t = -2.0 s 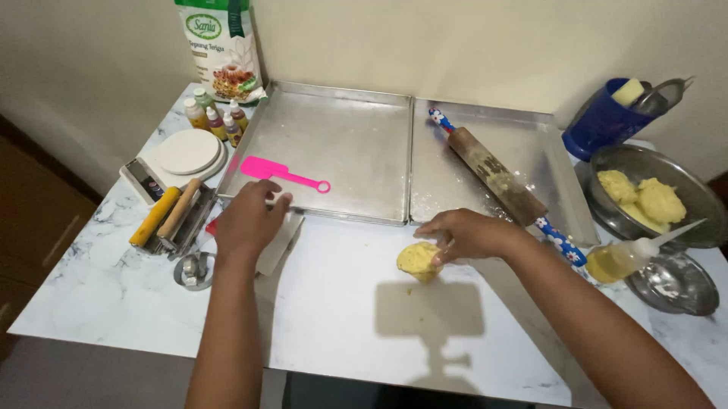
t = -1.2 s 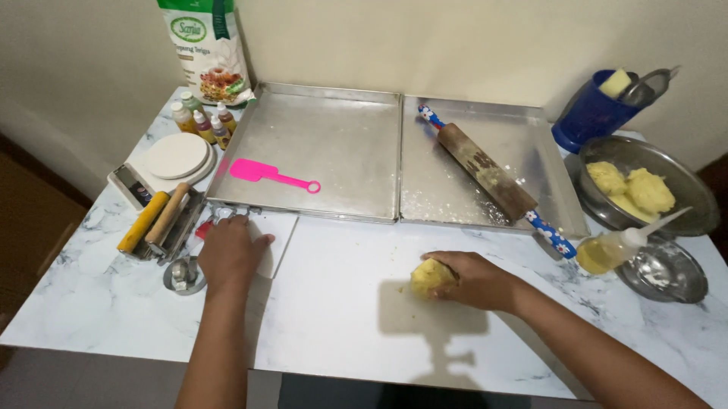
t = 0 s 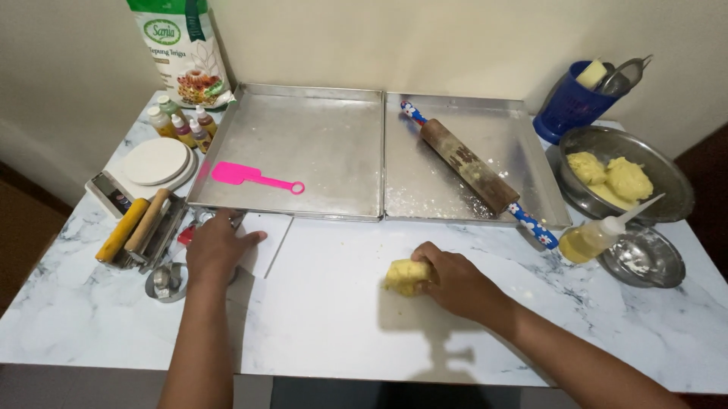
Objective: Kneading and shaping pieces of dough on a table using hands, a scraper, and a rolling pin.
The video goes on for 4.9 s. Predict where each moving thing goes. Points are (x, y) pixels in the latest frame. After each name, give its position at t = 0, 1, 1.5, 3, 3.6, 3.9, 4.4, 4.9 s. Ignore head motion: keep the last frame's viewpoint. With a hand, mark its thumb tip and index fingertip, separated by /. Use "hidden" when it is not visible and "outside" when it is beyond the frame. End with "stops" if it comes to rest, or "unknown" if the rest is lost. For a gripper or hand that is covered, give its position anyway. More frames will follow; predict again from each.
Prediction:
white plastic dough scraper: (262, 242) (260, 238) (310, 192) hidden hidden (423, 221) hidden hidden
larger yellow dough piece: (407, 276) (400, 252) (389, 258) (394, 250) stops
left hand: (266, 238)/(234, 219) (260, 220)/(243, 216) (312, 185)/(296, 182) (402, 240)/(400, 211) (411, 241)/(413, 222) (422, 239)/(424, 222) (404, 250)/(410, 221) (421, 237)/(421, 223)
right hand: (416, 288)/(416, 265) (403, 247)/(396, 237) (391, 241)/(396, 245) (432, 239)/(425, 230) (442, 233)/(435, 224) (446, 231)/(440, 225) (447, 233)/(439, 225) (449, 228)/(441, 219)

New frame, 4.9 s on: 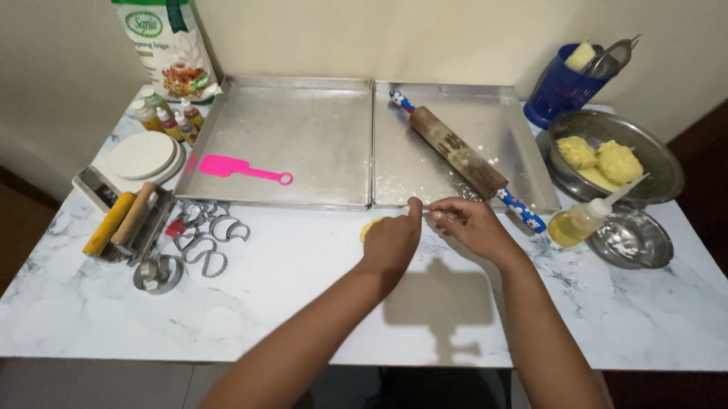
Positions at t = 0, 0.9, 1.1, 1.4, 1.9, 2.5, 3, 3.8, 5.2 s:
left hand: (408, 227)/(408, 213) (403, 227)/(398, 208) (400, 229)/(398, 210) (406, 227)/(407, 215) (405, 218)/(405, 211) (395, 236)/(396, 231) (395, 227)/(395, 223) (402, 226)/(398, 223) (404, 232)/(399, 226)
right hand: (436, 217)/(428, 209) (435, 220)/(429, 212) (434, 223)/(429, 215) (434, 222)/(428, 215) (435, 226)/(427, 217) (436, 225)/(428, 218) (433, 226)/(427, 218) (391, 261)/(396, 226) (397, 263)/(404, 234)

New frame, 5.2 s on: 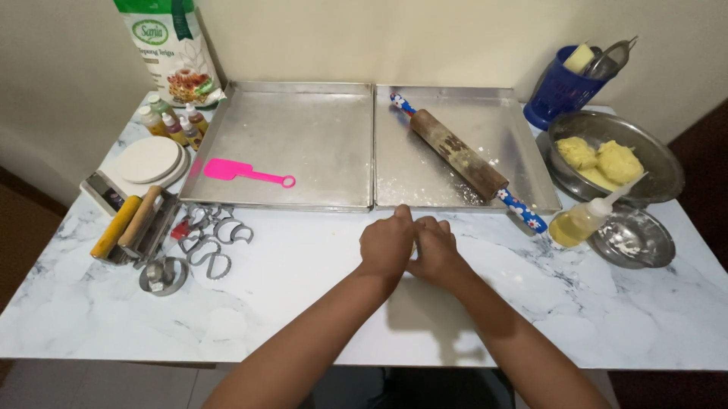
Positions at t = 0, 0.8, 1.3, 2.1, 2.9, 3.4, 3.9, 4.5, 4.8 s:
white plastic dough scraper: hidden hidden hidden hidden (353, 216) (227, 232) (217, 240) (208, 238) (208, 238)
smaller yellow dough piece: hidden (419, 248) (417, 244) (426, 243) (432, 227) (422, 218) (428, 220) (420, 221) (421, 216)
left hand: (405, 231)/(400, 225) (407, 227)/(404, 224) (388, 227)/(390, 218) (411, 229)/(408, 222) (348, 181)/(348, 181) (216, 199)/(227, 195) (203, 219)/(223, 205) (250, 184)/(235, 164) (341, 190)/(334, 167)
right hand: (398, 262)/(405, 233) (400, 264)/(420, 242) (409, 265)/(419, 240) (412, 265)/(425, 241) (423, 241)/(432, 213) (437, 207)/(419, 202) (444, 203)/(424, 207) (435, 216)/(420, 201) (434, 213)/(426, 195)

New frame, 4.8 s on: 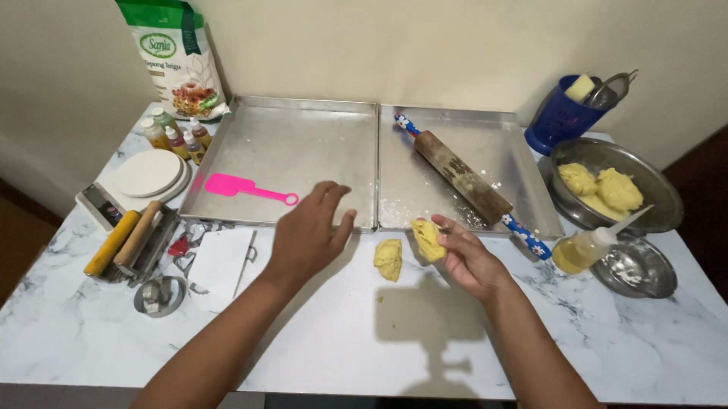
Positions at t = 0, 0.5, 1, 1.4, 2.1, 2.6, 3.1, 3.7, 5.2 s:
smaller yellow dough piece: (428, 240) (439, 255) (468, 262) (466, 285) (422, 253) (418, 304) (420, 273) (422, 265) (404, 313)
left hand: (351, 214)/(344, 190) (349, 235)/(349, 219) (345, 234)/(345, 217) (343, 234)/(342, 217) (343, 235)/(341, 219) (343, 235)/(342, 218) (342, 236)/(341, 220) (343, 236)/(341, 219) (338, 236)/(335, 219)
right hand: (441, 237)/(433, 218) (429, 271)/(429, 247) (469, 273)/(457, 250) (466, 305)/(457, 277) (423, 268)/(423, 239) (429, 321)/(414, 298) (433, 273)/(423, 258) (421, 278)/(418, 252) (408, 317)/(390, 309)

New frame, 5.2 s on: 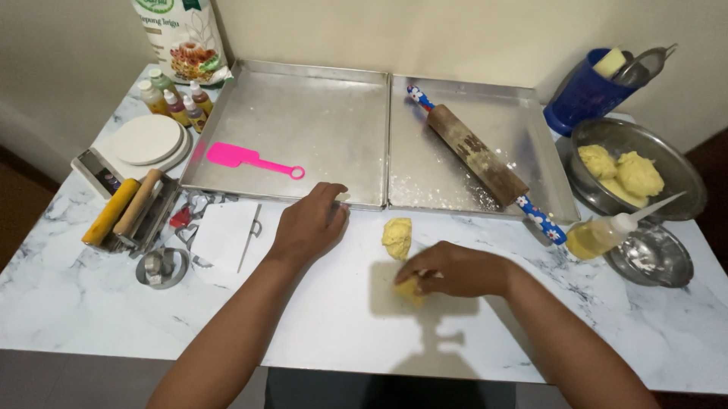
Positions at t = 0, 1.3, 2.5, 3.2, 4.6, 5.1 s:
larger yellow dough piece: (397, 237) (397, 237) (397, 237) (394, 234) (414, 269) (400, 223)
smaller yellow dough piece: (411, 289) (407, 306) (446, 235) (444, 245) stops
left hand: (344, 209)/(342, 191) (324, 181)/(329, 176) stops
right hand: (415, 293)/(396, 284) (427, 308)/(403, 301) (440, 254)/(425, 228) (383, 250)/(397, 218) (418, 293)/(406, 251) (406, 242)/(400, 208)

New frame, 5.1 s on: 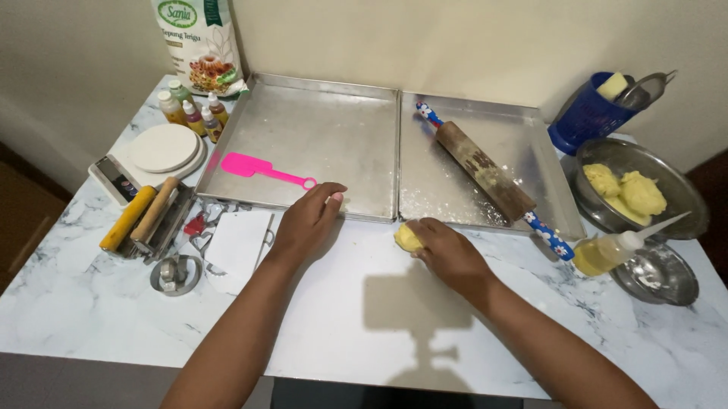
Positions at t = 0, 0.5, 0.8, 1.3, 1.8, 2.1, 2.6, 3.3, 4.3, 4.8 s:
larger yellow dough piece: (409, 236) (391, 237) (377, 241) (356, 241) (411, 267) (407, 266) (394, 274) (394, 271) (400, 269) (400, 269)
right hand: (414, 255)/(409, 221) (392, 255)/(386, 222) (378, 259)/(370, 226) (364, 254)/(345, 231) (419, 284)/(389, 259) (413, 275)/(390, 255) (400, 283)/(384, 259) (405, 275)/(384, 259) (430, 247)/(390, 227) (418, 263)/(388, 261)

